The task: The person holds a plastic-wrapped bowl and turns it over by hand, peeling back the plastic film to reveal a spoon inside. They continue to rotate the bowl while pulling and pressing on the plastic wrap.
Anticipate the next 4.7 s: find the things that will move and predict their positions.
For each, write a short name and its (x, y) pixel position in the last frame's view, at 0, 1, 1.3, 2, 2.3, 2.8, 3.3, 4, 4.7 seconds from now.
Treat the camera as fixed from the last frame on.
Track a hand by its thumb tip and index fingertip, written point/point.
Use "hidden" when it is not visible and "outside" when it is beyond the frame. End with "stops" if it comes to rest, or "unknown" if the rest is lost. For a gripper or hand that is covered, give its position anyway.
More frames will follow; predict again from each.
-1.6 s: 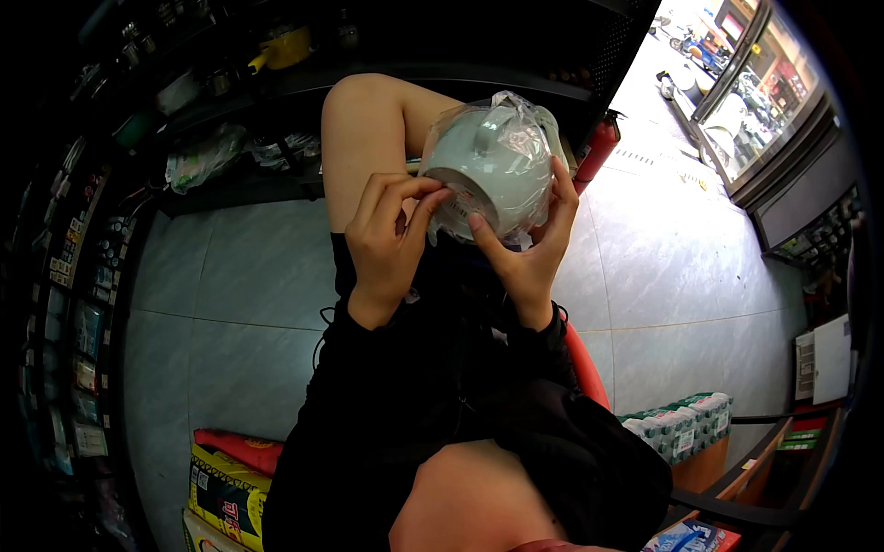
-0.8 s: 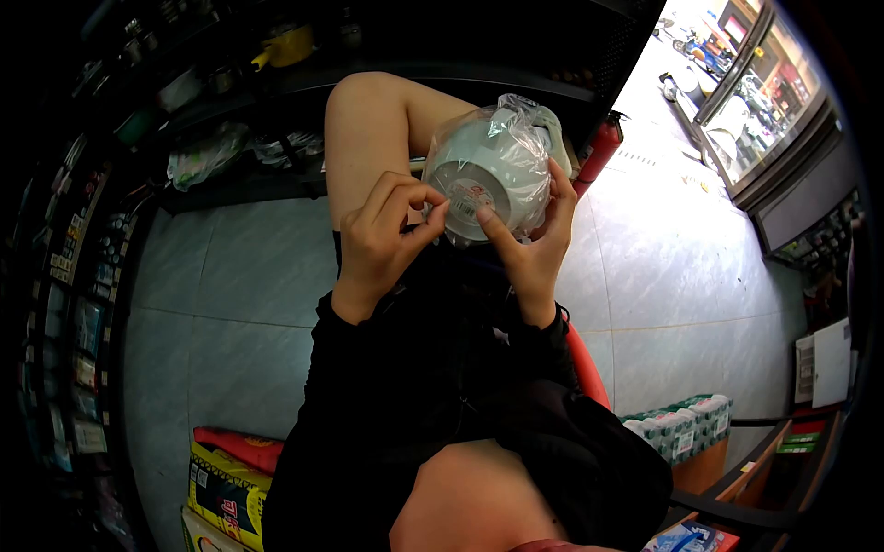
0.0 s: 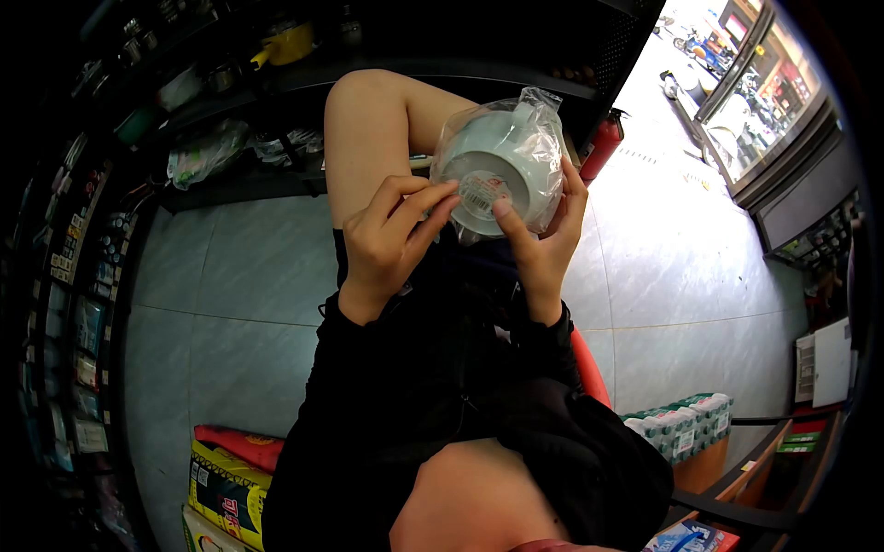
plastic-wrapped pale green lidded bowl with spoon: (497, 168) (501, 170) (501, 172) (491, 178) (481, 182) (482, 185) (483, 186) (448, 173) (448, 180)
left hand: (451, 203)/(447, 183) (445, 199)/(438, 188) (445, 197)/(438, 183) (457, 206)/(432, 150) (457, 203)/(416, 136) (460, 232)/(413, 137) (449, 235)/(412, 138) (455, 219)/(396, 129) (468, 226)/(478, 189)
right hand: (496, 204)/(558, 158) (489, 208)/(561, 157) (482, 208)/(557, 156) (485, 203)/(546, 157) (477, 217)/(537, 157) (485, 219)/(537, 155) (492, 223)/(542, 154) (488, 199)/(518, 161) (524, 177)/(508, 168)

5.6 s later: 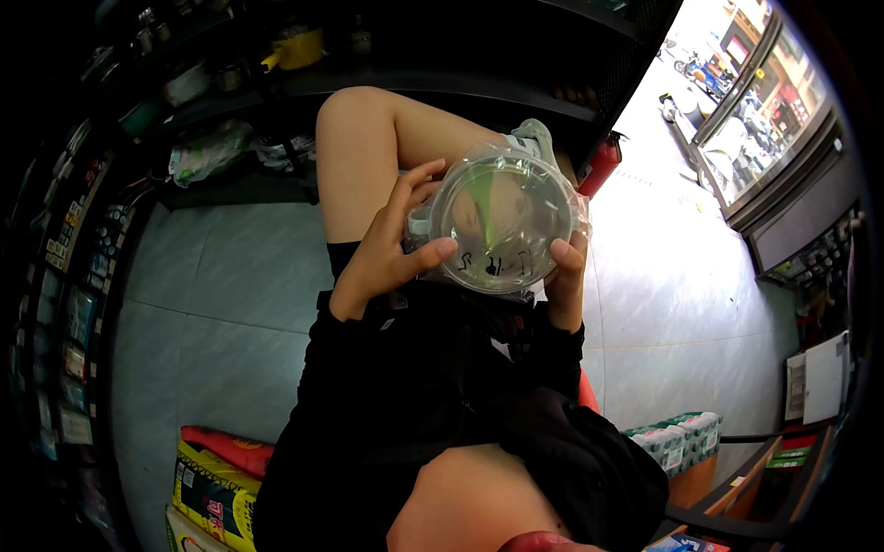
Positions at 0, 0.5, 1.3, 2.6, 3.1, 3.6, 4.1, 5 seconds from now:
plastic-wrapped pale green lidded bowl with spoon: (503, 221) (475, 174) (463, 180) (474, 181) (459, 176) (460, 182) (477, 186) (448, 194)
left hand: (455, 245)/(441, 166) (457, 255)/(402, 137) (393, 216)/(383, 143) (423, 208)/(398, 142) (430, 226)/(397, 148) (416, 200)/(398, 152) (431, 225)/(417, 155) (382, 179)/(392, 151)
right hand: (559, 242)/(548, 188) (532, 212)/(561, 134) (529, 224)/(554, 161) (549, 187)/(509, 174) (532, 194)/(496, 191) (521, 204)/(517, 173) (547, 194)/(534, 167) (520, 203)/(505, 190)

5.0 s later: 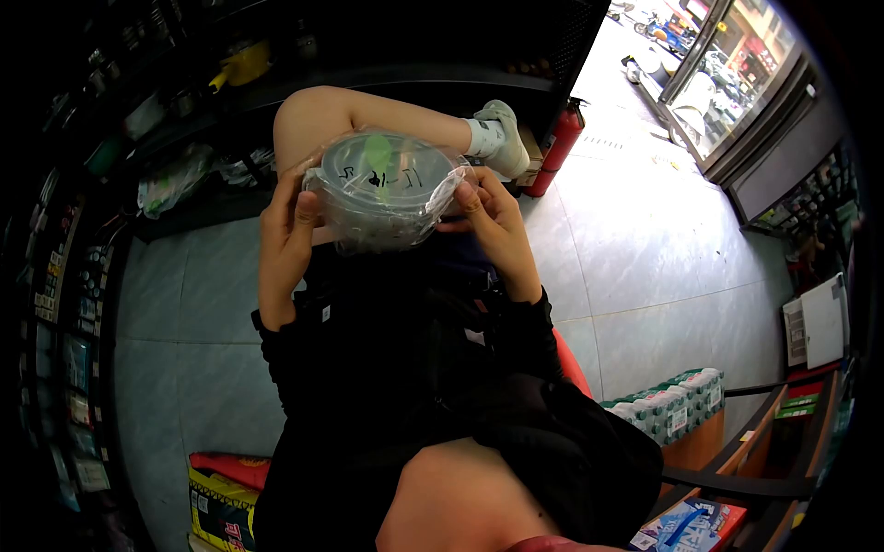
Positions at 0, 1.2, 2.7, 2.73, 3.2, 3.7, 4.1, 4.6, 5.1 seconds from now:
plastic-wrapped pale green lidded bowl with spoon: (384, 188) (389, 199) (392, 191) (393, 190) (378, 213) (373, 204) (376, 194) (374, 192) (369, 200)
left hand: (309, 186)/(323, 155) (319, 202)/(315, 181) (323, 181)/(340, 178) (321, 180)/(338, 180) (306, 178)/(319, 190) (296, 176)/(308, 186) (298, 172)/(312, 184) (293, 172)/(308, 182) (289, 175)/(300, 182)
right hand: (462, 185)/(447, 174) (468, 182)/(453, 175) (472, 185)/(471, 164) (471, 186)/(471, 162) (492, 176)/(472, 177) (465, 187)/(469, 214) (504, 178)/(493, 196) (509, 168)/(489, 183) (484, 180)/(477, 185)

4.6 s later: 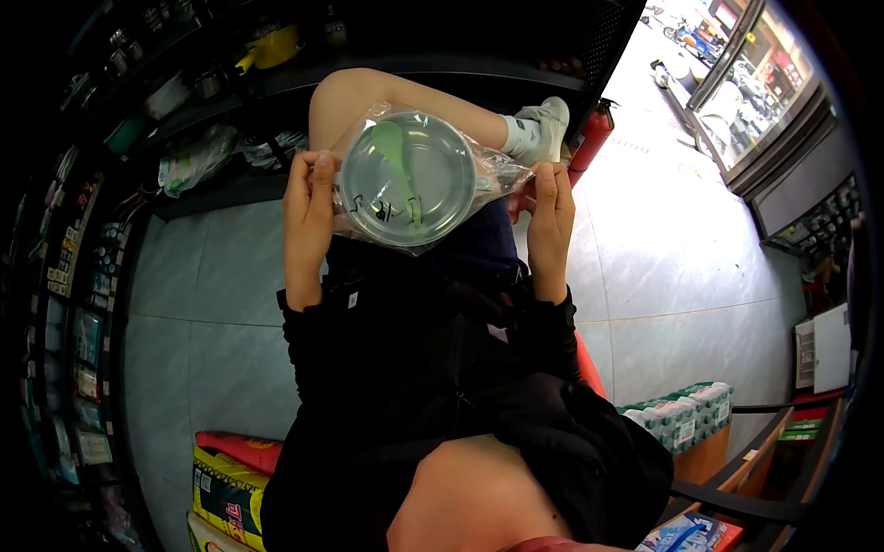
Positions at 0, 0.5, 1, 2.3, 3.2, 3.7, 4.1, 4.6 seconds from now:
plastic-wrapped pale green lidded bowl with spoon: (407, 181) (402, 188) (404, 204) (404, 218) (389, 203) (382, 199) stops
left hand: (324, 156)/(338, 167) (319, 158)/(330, 166) (329, 161)/(335, 169) (337, 167)/(344, 173) (310, 160)/(317, 166) (302, 160)/(310, 168) (300, 161)/(311, 165) (306, 157)/(316, 170)
right hand: (545, 166)/(524, 180) (519, 176)/(511, 180) (492, 193)/(486, 190) (475, 219)/(478, 214) (492, 204)/(490, 207) (488, 205)/(489, 213) (494, 200)/(499, 204) (493, 203)/(504, 210)

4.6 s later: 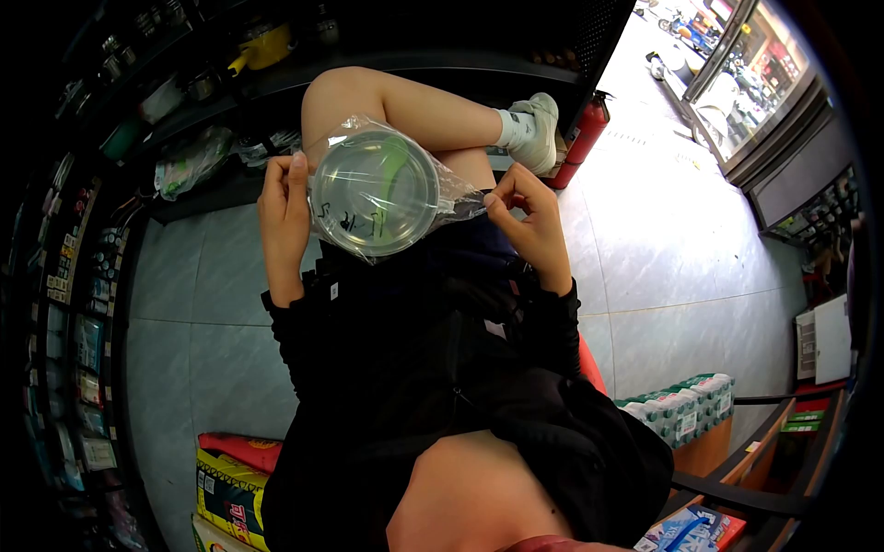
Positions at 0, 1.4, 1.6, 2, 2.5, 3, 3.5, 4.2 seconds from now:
left hand: (298, 157)/(308, 169) (288, 162)/(302, 170) (290, 162)/(303, 170) (279, 159)/(294, 169) (291, 156)/(304, 165) stops
right hand: (486, 198)/(498, 204) (494, 197)/(495, 203) (497, 197)/(501, 205) (488, 192)/(481, 195) (453, 201)/(447, 205) (450, 205)/(454, 200) (456, 205)/(453, 210) (467, 198)/(462, 204)

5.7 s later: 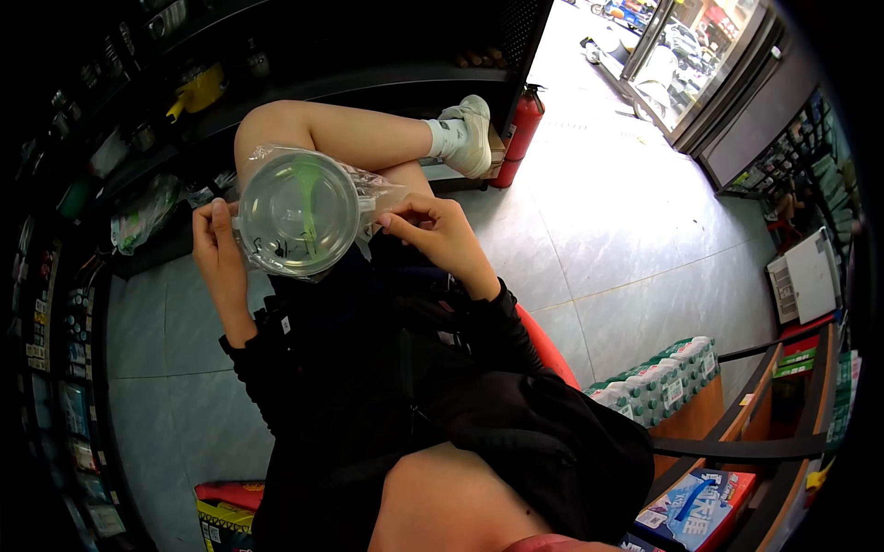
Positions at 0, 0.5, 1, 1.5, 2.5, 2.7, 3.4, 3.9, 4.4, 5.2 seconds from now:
right hand: (385, 220)/(382, 222) (389, 217)/(382, 221) (392, 211)/(390, 220) (396, 205)/(392, 211) (414, 197)/(400, 203) (415, 193)/(400, 203) (407, 198)/(398, 203) (398, 203)/(396, 205) (398, 205)/(394, 210) unknown

